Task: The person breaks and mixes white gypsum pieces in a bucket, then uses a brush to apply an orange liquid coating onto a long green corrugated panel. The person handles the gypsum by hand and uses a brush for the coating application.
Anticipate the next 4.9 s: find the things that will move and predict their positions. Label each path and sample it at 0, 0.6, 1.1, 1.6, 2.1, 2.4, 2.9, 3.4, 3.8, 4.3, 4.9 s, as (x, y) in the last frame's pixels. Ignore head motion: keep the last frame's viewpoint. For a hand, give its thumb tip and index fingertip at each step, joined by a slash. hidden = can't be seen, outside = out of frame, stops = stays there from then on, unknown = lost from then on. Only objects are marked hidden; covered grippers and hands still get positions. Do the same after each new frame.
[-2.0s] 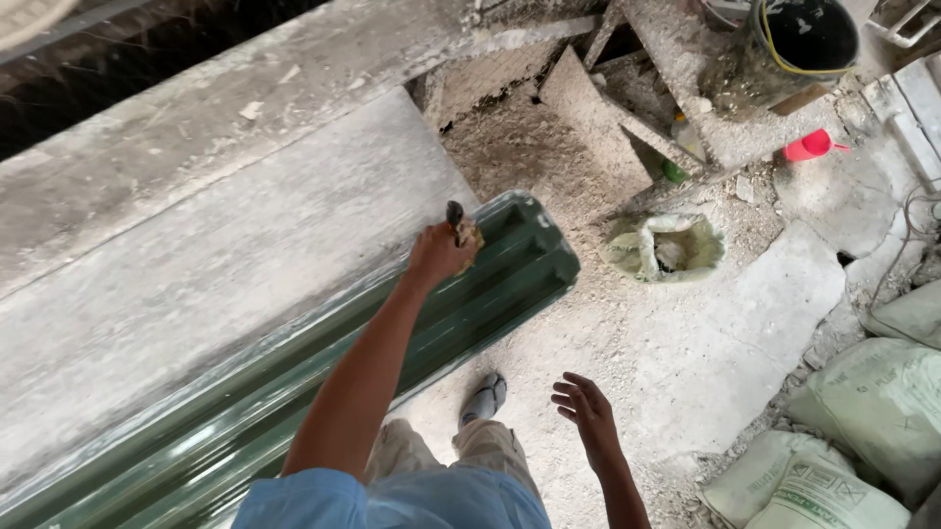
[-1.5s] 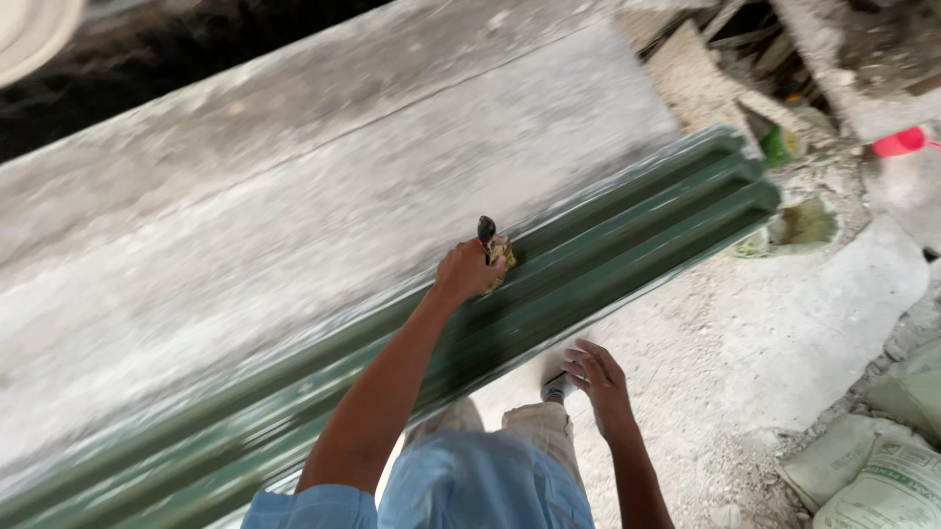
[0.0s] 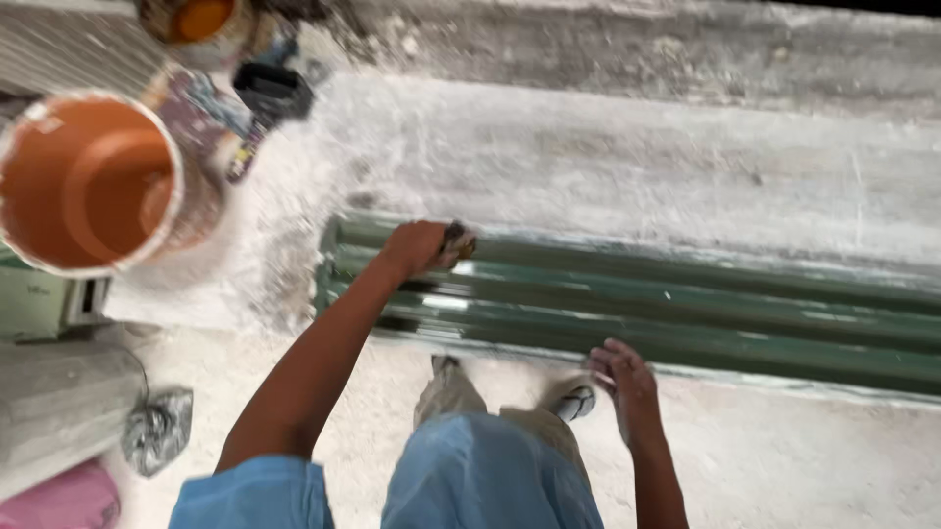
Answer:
paint brush with yellow ferrule: (457, 242) (386, 234) (371, 255) (445, 288) (605, 298) (710, 298) (855, 303) outside outside outside outside
left hand: (450, 262)/(451, 242) (369, 239)/(384, 230) (358, 248)/(377, 237) (442, 281)/(463, 268) (596, 296)/(623, 277) (699, 302)/(732, 282) (839, 304)/(887, 288) outside outside outside outside
right hand: (618, 362)/(607, 350) (575, 345)/(569, 333) (577, 351)/(571, 339) (591, 359)/(584, 351) (666, 405)/(658, 390) (746, 441)/(733, 424) (897, 474)/(877, 455) outside outside outside outside

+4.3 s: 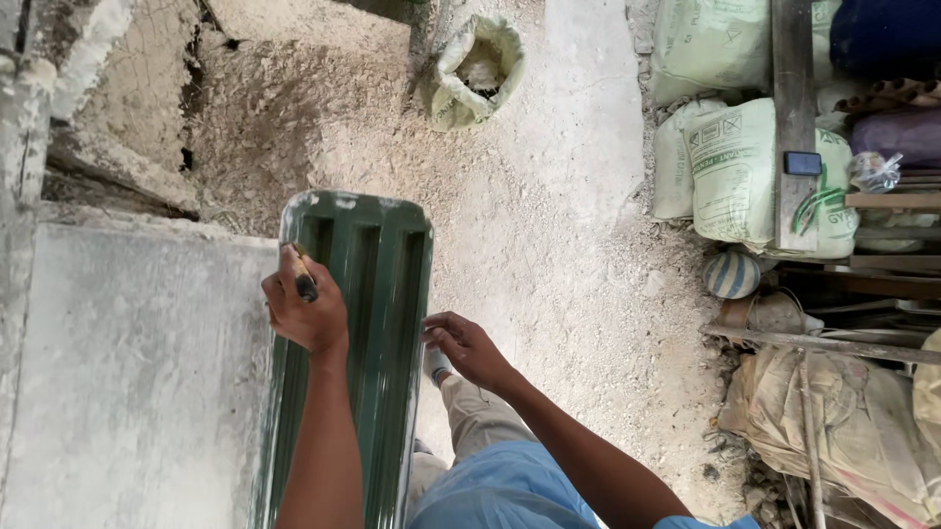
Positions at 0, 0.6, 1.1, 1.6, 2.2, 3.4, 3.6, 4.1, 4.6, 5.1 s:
paint brush with yellow ferrule: (300, 272) (261, 244) (314, 219) (316, 268) (263, 527) outside outside outside outside outside
left hand: (302, 261)/(283, 248) (285, 221)/(263, 207) (319, 201)/(301, 185) (327, 267)/(314, 280) outside/(258, 528) outside outside outside outside outside
right hand: (435, 332)/(423, 326) (456, 308)/(442, 303) (478, 298)/(466, 292) (467, 281)/(453, 275) (370, 405)/(360, 395) outside outside outside outside outside

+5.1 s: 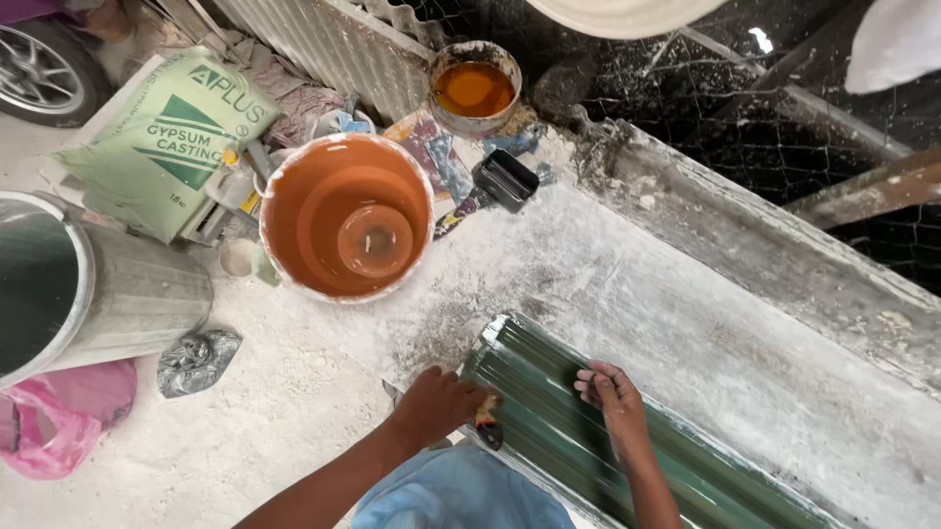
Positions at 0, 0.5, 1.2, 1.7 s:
paint brush with yellow ferrule: (487, 417) (427, 270) (509, 114) (533, 135)
orange plastic bucket: (348, 217) (348, 217) (348, 217) (376, 224)
left hand: (464, 406)/(477, 396) (442, 285)/(447, 280) (508, 112)/(508, 114) (530, 126)/(526, 146)
right hand: (603, 373)/(591, 364) (559, 338)/(555, 329) (474, 326)/(500, 317) (463, 329)/(483, 321)

